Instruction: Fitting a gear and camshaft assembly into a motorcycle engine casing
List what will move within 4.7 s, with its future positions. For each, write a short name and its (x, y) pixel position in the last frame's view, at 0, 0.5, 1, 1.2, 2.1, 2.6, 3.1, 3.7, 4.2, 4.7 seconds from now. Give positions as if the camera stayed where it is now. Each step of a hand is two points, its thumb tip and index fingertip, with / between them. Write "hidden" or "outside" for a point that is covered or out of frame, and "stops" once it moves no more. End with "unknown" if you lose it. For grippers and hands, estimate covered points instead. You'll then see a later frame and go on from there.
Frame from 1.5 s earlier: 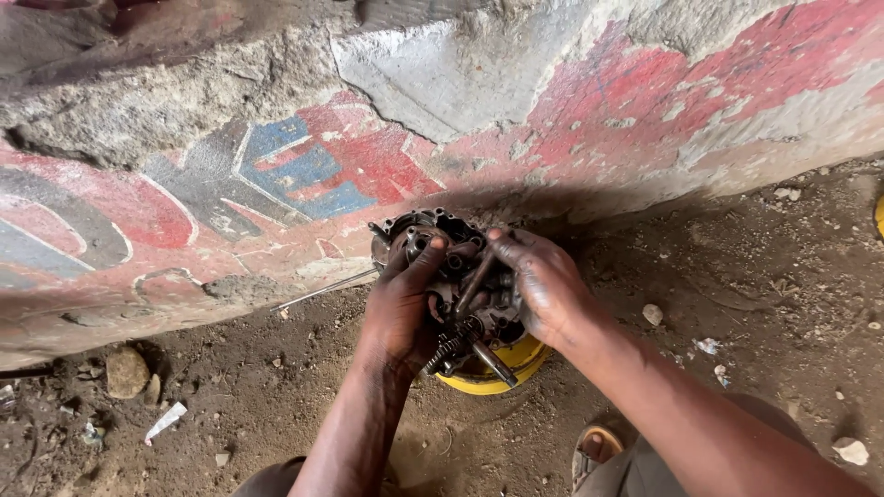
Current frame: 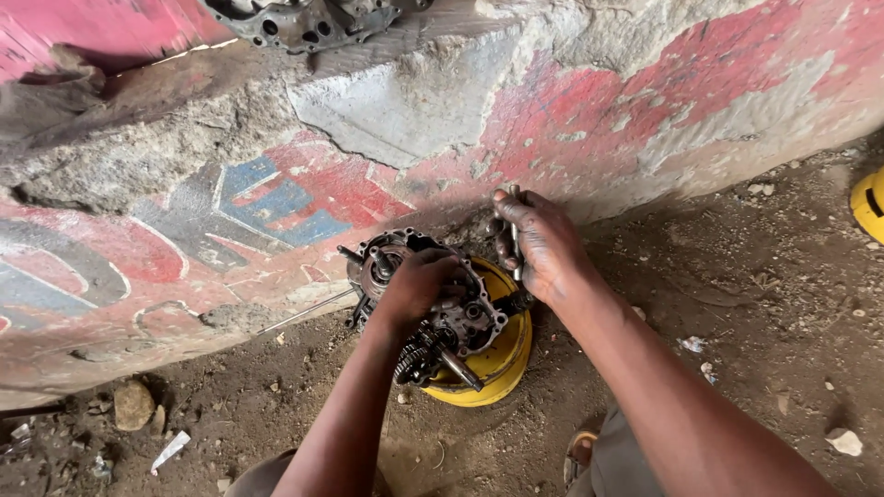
gear cluster with steel shafts: (432, 355) (421, 339) (419, 335) (420, 332) (434, 332) (444, 293) (452, 231) (443, 243) (447, 245) (451, 245)
short steel rod: (515, 232) (454, 294) (443, 302) (440, 305) (448, 297) (465, 253) (476, 201) (455, 216) (457, 221) (452, 215)
left hand: (458, 261)/(456, 257) (423, 356)/(372, 305) (421, 329)/(376, 318) (440, 356)/(383, 324) (435, 368)/(393, 316) (446, 334)/(400, 267) (453, 261)/(418, 201) (448, 257)/(408, 217) (453, 243)/(410, 219) (459, 257)/(413, 217)
right hand: (497, 192)/(501, 213) (446, 315)/(459, 319) (429, 314)/(428, 310) (425, 315)/(421, 309) (439, 308)/(434, 302) (451, 264)/(438, 248) (479, 217)/(479, 208) (455, 228)/(452, 223) (464, 237)/(457, 231) (445, 234)/(435, 221)

